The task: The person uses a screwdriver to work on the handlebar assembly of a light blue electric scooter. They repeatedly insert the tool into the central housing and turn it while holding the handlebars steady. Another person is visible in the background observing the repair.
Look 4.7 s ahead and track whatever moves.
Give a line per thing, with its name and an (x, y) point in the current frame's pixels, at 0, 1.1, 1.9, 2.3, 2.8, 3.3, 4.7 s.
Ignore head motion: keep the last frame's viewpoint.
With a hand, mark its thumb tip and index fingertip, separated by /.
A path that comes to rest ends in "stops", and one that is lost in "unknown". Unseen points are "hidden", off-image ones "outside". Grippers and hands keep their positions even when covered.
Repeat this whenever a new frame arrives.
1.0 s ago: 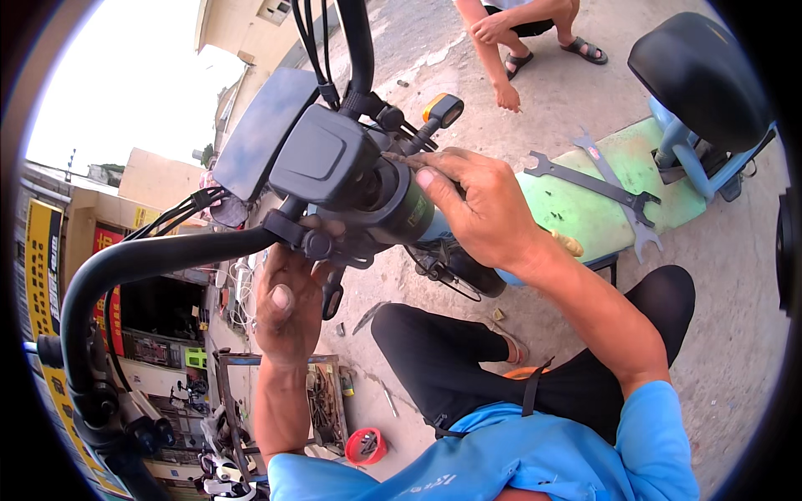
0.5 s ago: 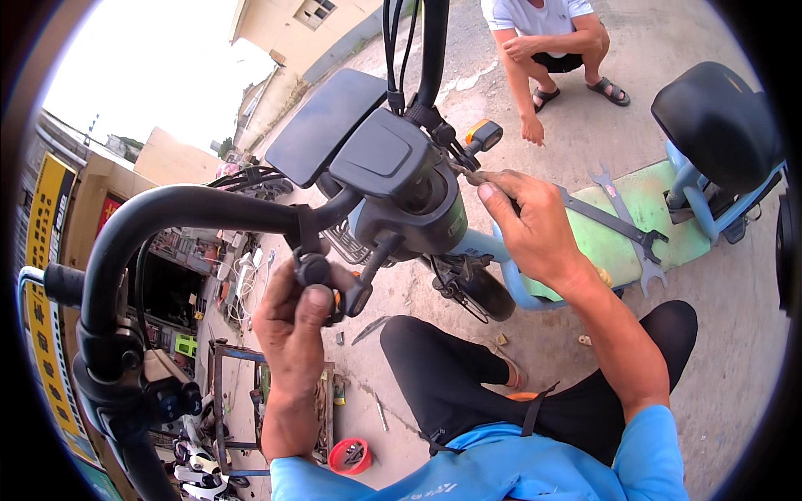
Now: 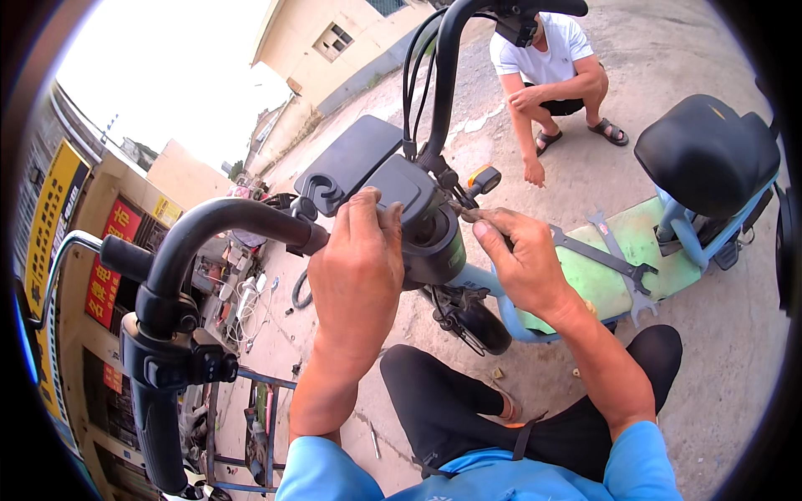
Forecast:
long yellow-handled screwdriver: (520, 254) (544, 259) (551, 268) (554, 262) (587, 236) (574, 220) (572, 202)
black scooter handlebar assembly: (399, 198) (380, 194) (388, 195) (392, 195) (399, 194) (406, 192) (416, 184)
left hand: (391, 212)/(374, 191) (368, 245)/(362, 228) (384, 265)/(378, 229) (383, 264)/(386, 229) (401, 263)/(404, 234) (418, 257)/(411, 246) (416, 251)/(401, 242)
right hand: (481, 227)/(475, 221) (482, 236)/(492, 234) (501, 255)/(481, 234) (492, 258)/(478, 239) (459, 259)/(461, 251) (448, 273)/(450, 266) (462, 259)/(466, 257)

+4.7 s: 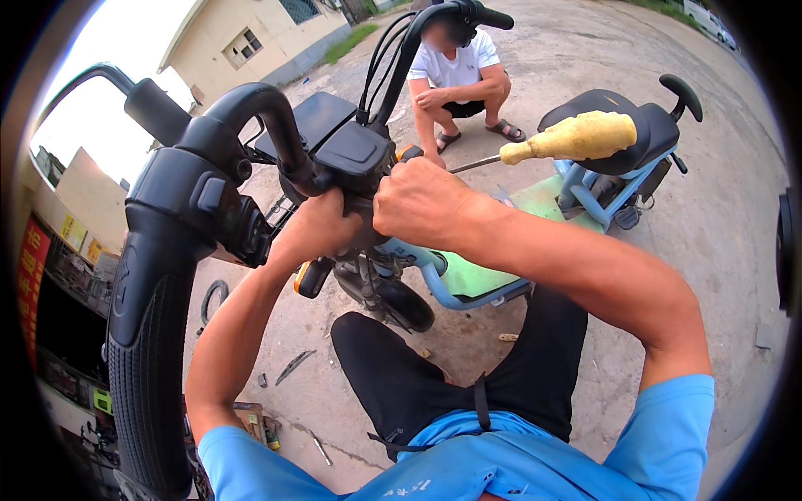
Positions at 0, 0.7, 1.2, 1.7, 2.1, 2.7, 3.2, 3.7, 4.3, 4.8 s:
long yellow-handled screwdriver: (495, 159) (502, 167) (503, 154) (498, 173) (495, 181) (485, 181) (482, 186) (472, 216) (476, 238) (485, 195)
black scooter handlebar assembly: (353, 158) (341, 160) (341, 163) (342, 164) (339, 162) (337, 166) (334, 166) (334, 167) (329, 168) (336, 164)
left hand: (355, 218)/(337, 214) (344, 218)/(334, 218) (351, 221)/(341, 223) (352, 218)/(355, 202) (354, 220)/(336, 194) (354, 224)/(329, 200) (354, 228)/(343, 192) (376, 231)/(370, 199) (344, 230)/(311, 192) (342, 226)/(334, 184)
right hand: (404, 214)/(407, 213) (408, 210)/(407, 203) (407, 214)/(410, 211) (418, 201)/(419, 199) (424, 200)/(419, 198) (428, 199)/(413, 191) (444, 187)/(442, 177) (451, 206)/(445, 199) (458, 234)/(453, 227) (441, 199)/(436, 193)

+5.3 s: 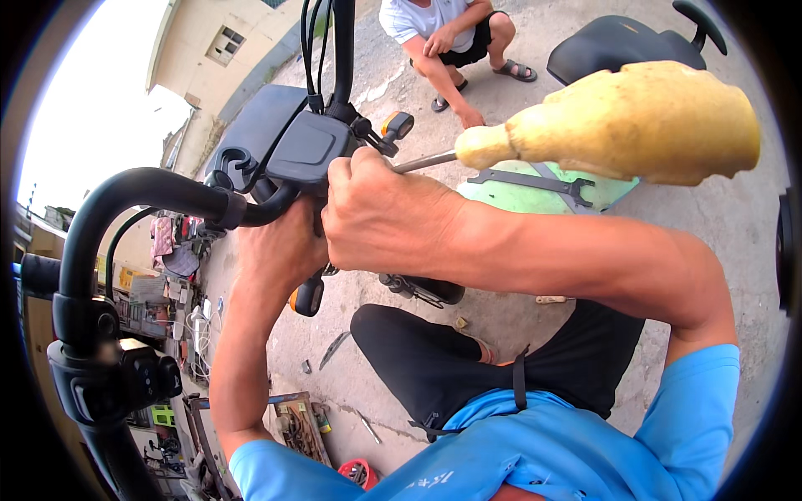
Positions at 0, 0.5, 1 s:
right hand: (376, 221)/(387, 215) (372, 203)/(369, 196) (402, 181)/(386, 169)

